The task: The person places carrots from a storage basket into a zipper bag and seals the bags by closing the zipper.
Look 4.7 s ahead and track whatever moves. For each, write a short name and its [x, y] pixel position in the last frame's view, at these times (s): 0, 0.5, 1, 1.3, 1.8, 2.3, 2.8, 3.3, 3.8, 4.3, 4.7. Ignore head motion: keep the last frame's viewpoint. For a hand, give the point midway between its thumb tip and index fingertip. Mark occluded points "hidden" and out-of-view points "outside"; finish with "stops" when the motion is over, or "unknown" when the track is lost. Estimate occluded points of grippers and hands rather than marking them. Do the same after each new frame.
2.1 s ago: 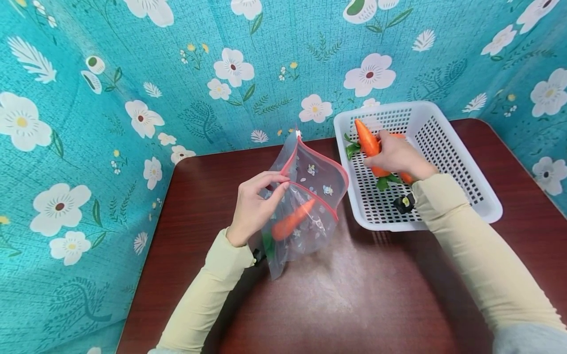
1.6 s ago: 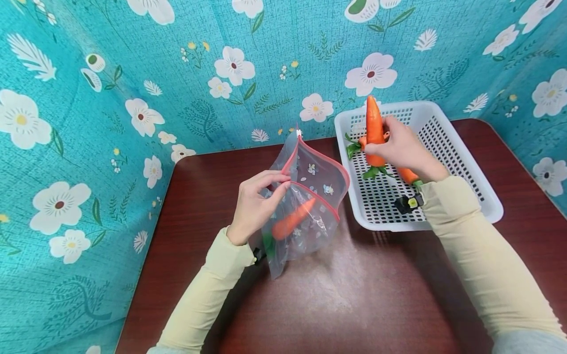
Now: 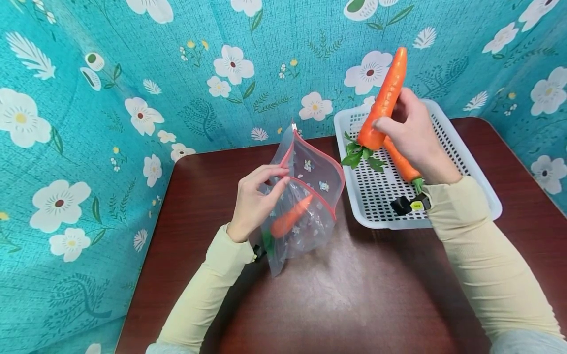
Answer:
long orange carrot with green leaves: [384, 103] [390, 92] [367, 101] [352, 110] [332, 127] [323, 142] [322, 148] [288, 216] stops
right hand: [382, 109] [383, 96] [361, 107] [350, 115] [333, 132] [327, 141] [329, 144] [331, 138] [350, 132] [376, 117] [401, 109]

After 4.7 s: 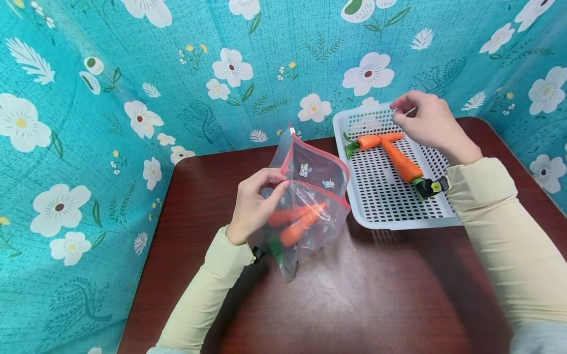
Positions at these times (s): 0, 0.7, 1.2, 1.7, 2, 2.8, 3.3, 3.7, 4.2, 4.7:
thick orange carrot with green stems: [401, 161] [401, 161] [400, 160] [398, 160] [397, 161] [397, 161] [396, 157] [395, 152] [394, 141] [393, 130]
right hand: [399, 110] [406, 140] [404, 161] [405, 164] [401, 164] [399, 164] [399, 156] [396, 151] [395, 140] [391, 127]

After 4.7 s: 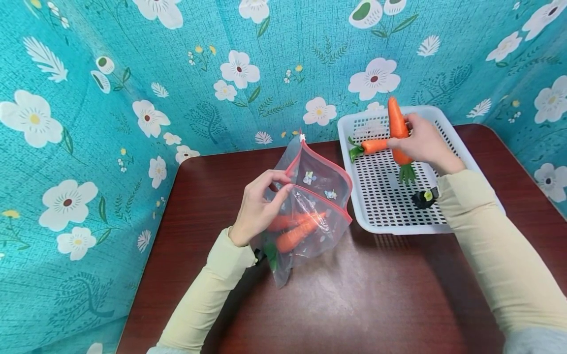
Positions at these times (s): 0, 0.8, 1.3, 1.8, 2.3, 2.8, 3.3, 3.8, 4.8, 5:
thick orange carrot with green stems: [400, 135] [401, 112] [403, 104] [396, 102] [376, 114] [362, 128] [348, 144] [337, 157] [328, 175] [310, 214]
right hand: [396, 132] [398, 110] [399, 101] [392, 98] [374, 110] [359, 127] [344, 144] [339, 156] [337, 171] [340, 166]

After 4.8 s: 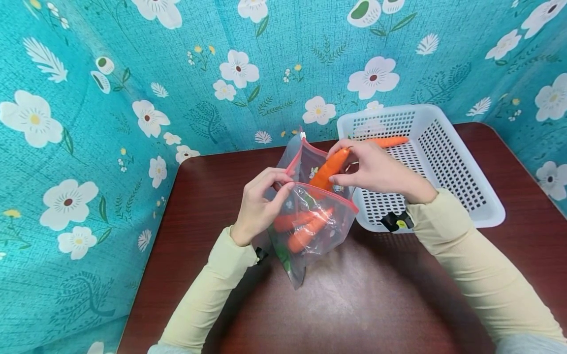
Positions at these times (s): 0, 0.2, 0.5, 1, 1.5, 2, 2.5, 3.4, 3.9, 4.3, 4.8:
clear zipper bag with red seal: [307, 208] [309, 209] [310, 209] [310, 210] [312, 209] [319, 211] stops
thick orange carrot with green stems: [326, 174] [310, 214] stops
ridged orange carrot with broad leaves: [384, 143] [384, 143] [384, 143] [384, 143] [384, 143] [384, 143] [384, 143] [375, 142] [378, 144] [382, 147] [389, 154]
left hand: [298, 184] [299, 184] [300, 183] [299, 183] [302, 182] [306, 185] [308, 188] stops
right hand: [336, 170] [339, 165] [347, 156] [363, 137] [381, 127] [388, 130] [385, 136] [374, 145] [375, 147] [380, 152] [391, 154]

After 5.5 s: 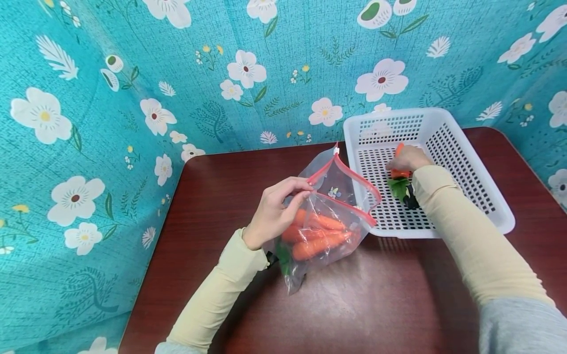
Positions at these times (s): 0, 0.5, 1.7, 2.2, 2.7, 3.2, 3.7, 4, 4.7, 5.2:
ridged orange carrot with broad leaves: [400, 162] [401, 163] [399, 151] [398, 144] [398, 137] [405, 126] [411, 119] [413, 115] [419, 105] [402, 118]
right hand: [399, 167] [402, 165] [401, 156] [400, 147] [400, 136] [404, 126] [408, 118] [409, 115] [412, 108] [396, 124]

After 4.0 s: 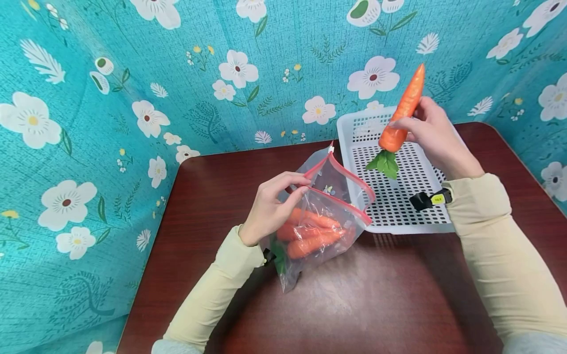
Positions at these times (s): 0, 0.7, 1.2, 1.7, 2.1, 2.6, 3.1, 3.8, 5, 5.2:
ridged orange carrot with broad leaves: [403, 112] [407, 102] [391, 115] [375, 136] [364, 153] [355, 167] [346, 174] [333, 197] [316, 222] [314, 219]
left hand: [314, 189] [312, 188] [313, 188] [313, 188] [312, 188] [311, 188] [311, 189] [311, 188] [309, 182] [306, 179]
right hand: [400, 112] [401, 105] [386, 121] [370, 143] [361, 160] [355, 172] [350, 179] [350, 184] [356, 214] [352, 209]

